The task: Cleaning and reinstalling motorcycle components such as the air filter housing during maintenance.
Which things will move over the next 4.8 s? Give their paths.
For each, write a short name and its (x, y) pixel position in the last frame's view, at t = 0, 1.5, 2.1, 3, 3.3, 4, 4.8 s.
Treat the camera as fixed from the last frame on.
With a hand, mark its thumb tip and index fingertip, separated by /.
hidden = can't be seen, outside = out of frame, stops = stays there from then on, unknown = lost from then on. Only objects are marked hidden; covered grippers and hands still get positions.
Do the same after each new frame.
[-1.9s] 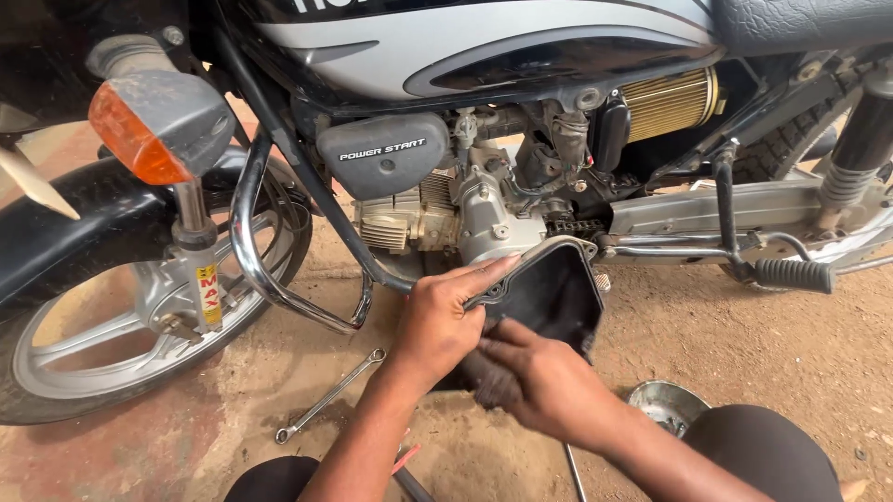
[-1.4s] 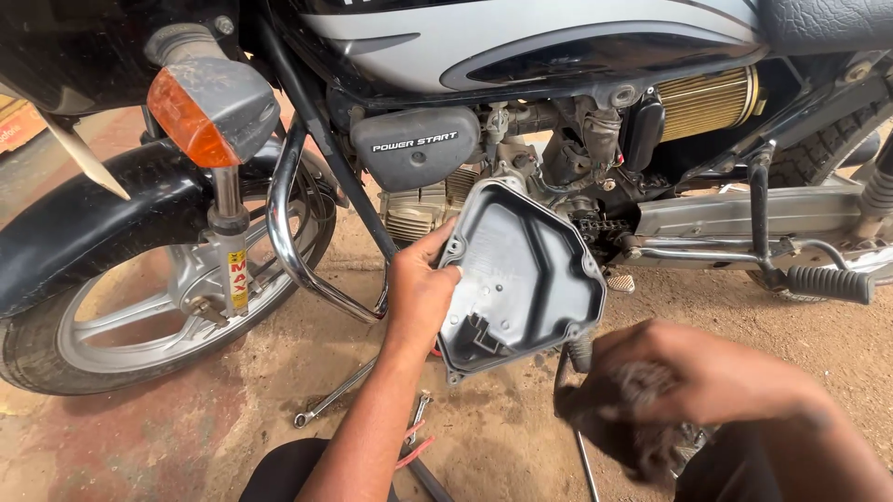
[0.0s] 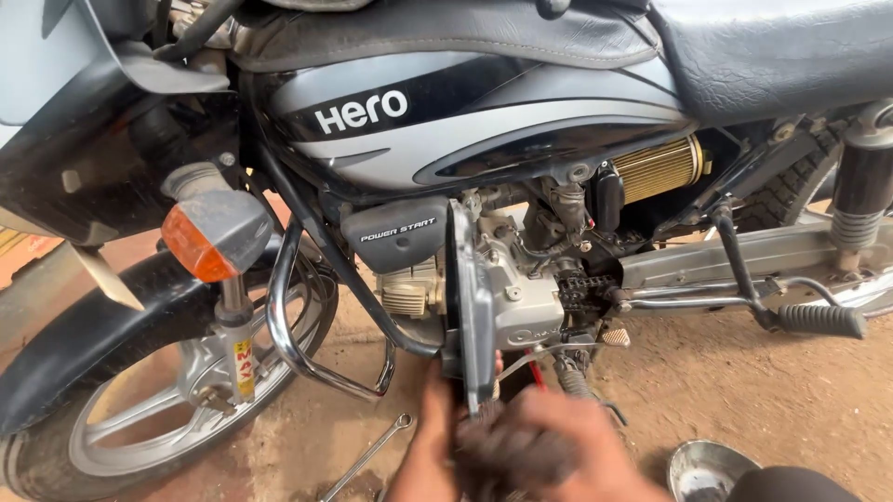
black plastic air filter cover: (470, 307) (458, 319) (532, 355) (559, 353) (569, 353) (508, 333) (549, 343)
dirty brown rag: (505, 453) (533, 299) (567, 246) (605, 247) (664, 274) (655, 284) (647, 293)
left hand: (454, 340)/(480, 340) (484, 428)/(516, 408) (531, 319)/(570, 286) unknown
right hand: (528, 468)/(503, 436) (530, 347)/(532, 282) (583, 292)/(575, 242) (637, 231)/(634, 247) (744, 262)/(705, 249) (586, 426)/(566, 430) (611, 297)/(610, 273)

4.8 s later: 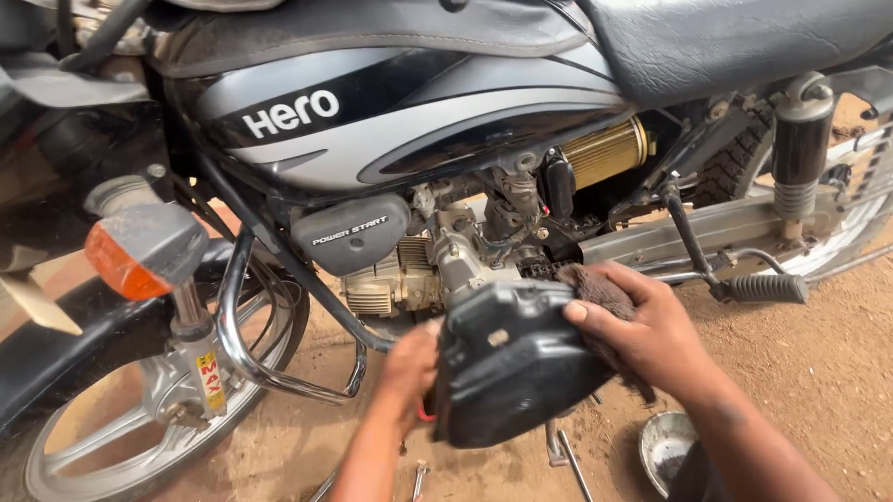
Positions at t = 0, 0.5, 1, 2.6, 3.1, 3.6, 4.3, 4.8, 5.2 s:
black plastic air filter cover: (519, 363) (482, 402) (492, 401) (461, 381) (420, 349) (385, 322) (417, 345) (427, 356) (430, 333)
dirty brown rag: (603, 307) (494, 342) (585, 309) (535, 270) (484, 356) (497, 373) (515, 397) (511, 362) (499, 340)
left hand: (419, 310)/(441, 308) (472, 351)/(467, 348) (472, 361)/(468, 357) (390, 333)/(398, 321) (345, 327)/(366, 316) (303, 331)/(325, 315) (337, 325)/(346, 319) (347, 330)/(358, 318) (353, 335)/(371, 323)
right hand: (567, 315)/(569, 290) (497, 369)/(498, 316) (570, 318)/(572, 300) (530, 281)/(528, 247) (492, 400)/(497, 352) unknown

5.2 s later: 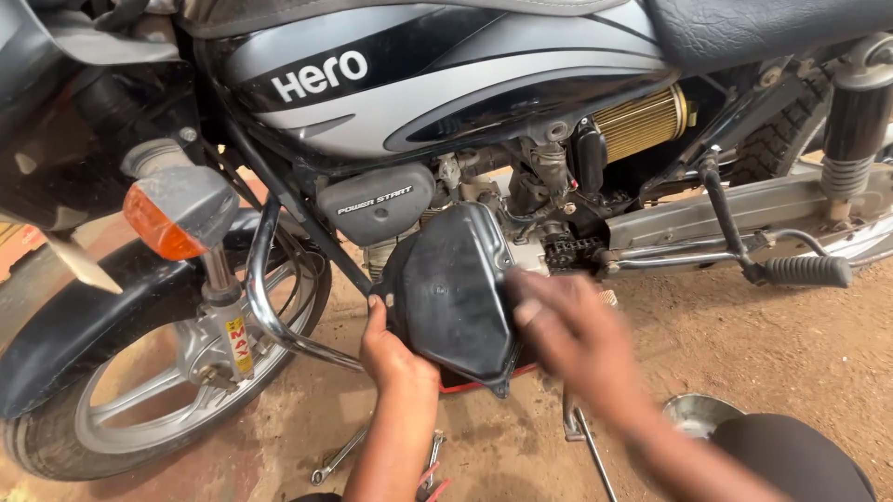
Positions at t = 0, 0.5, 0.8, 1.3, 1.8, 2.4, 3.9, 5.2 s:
black plastic air filter cover: (446, 296) (421, 290) (422, 286) (404, 272) (401, 271) (418, 277) (462, 337) (483, 343)
dirty brown rag: (519, 300) (429, 430) (501, 329) (487, 394) (472, 406) (523, 378) (527, 322) (557, 316)
left hand: (370, 295)/(387, 283) (343, 306)/(366, 289) (344, 300)/(369, 279) (315, 298)/(340, 273) (325, 301)/(355, 277) (338, 295)/(370, 265) (452, 326)/(421, 333) (447, 313)/(429, 337)
right hand: (534, 312)/(535, 277) (448, 453)/(432, 410) (517, 361)/(514, 317) (509, 395)/(494, 381) (469, 405)/(469, 399) (486, 369)/(485, 334) (512, 367)/(521, 310) (547, 335)/(542, 294)

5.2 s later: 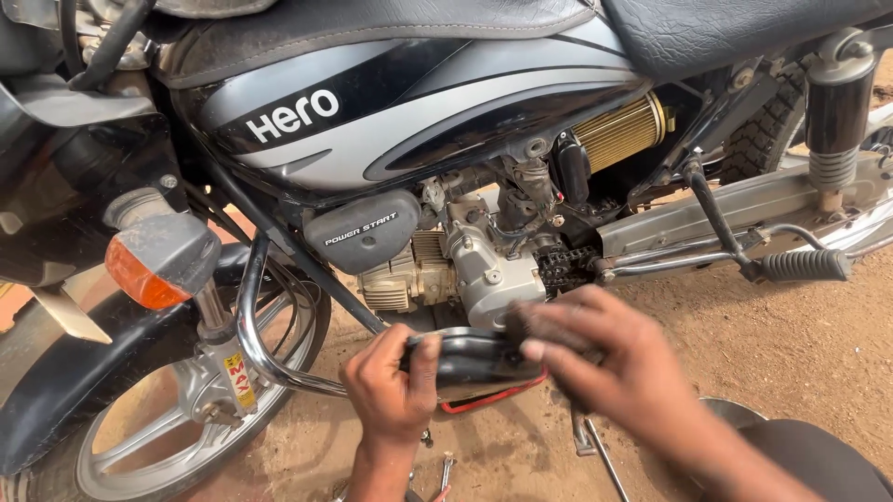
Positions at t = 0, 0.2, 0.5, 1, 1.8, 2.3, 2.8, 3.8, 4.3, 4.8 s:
black plastic air filter cover: (472, 363) (456, 363) (464, 372) (430, 371) (460, 365) (450, 357) (459, 345) (445, 312) (484, 334) (515, 318)
dirty brown rag: (544, 332) (503, 352) (547, 332) (555, 349) (534, 323) (486, 342) (446, 398) (529, 340) (600, 307) (503, 407)
left hand: (433, 335)/(418, 358) (425, 344)/(422, 359) (499, 398)/(461, 384) (387, 360)/(382, 371) (400, 315)/(409, 337) (421, 319)/(416, 357) (408, 318)/(411, 348) (404, 328)/(403, 300) (432, 329)/(448, 328) (459, 334)/(472, 326)
right hand: (534, 352)/(529, 309) (503, 381)/(497, 331) (495, 405)/(466, 359) (529, 344)/(515, 318) (528, 336)/(542, 303) (483, 359)/(478, 336) (455, 433)/(447, 413) (489, 426)/(487, 397) (582, 308)/(586, 280) (515, 411)/(490, 377)

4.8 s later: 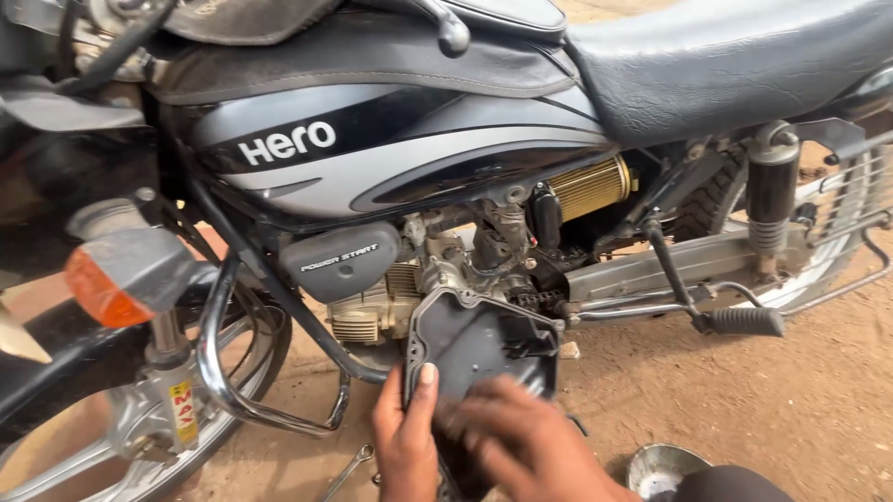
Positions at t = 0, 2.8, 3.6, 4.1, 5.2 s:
black plastic air filter cover: (481, 356) (519, 308) (582, 213) (586, 207) (578, 206)
right hand: (479, 450)/(455, 415) (560, 316)/(559, 311) (590, 221)/(636, 217) (593, 218)/(645, 208) (590, 209)/(652, 212)

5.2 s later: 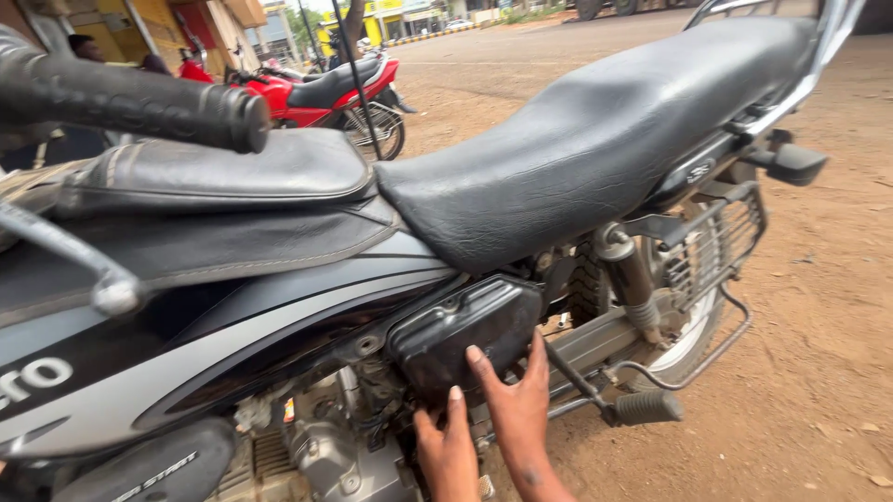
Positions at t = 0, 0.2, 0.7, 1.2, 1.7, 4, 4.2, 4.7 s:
black plastic air filter cover: (463, 339) (464, 337) (478, 332) (474, 330) (473, 329) (465, 339) (475, 304) (481, 346)
left hand: (455, 391)/(440, 395) (457, 393)/(446, 393) (447, 377)/(447, 388) (452, 370)/(454, 408) (447, 372)/(420, 394) outside outside outside
right hand: (468, 352)/(537, 333) (472, 355)/(540, 332) (484, 350)/(548, 326) (477, 339)/(556, 307) (470, 342)/(549, 304) (451, 345)/(536, 303) (453, 324)/(552, 278) (458, 362)/(554, 320)

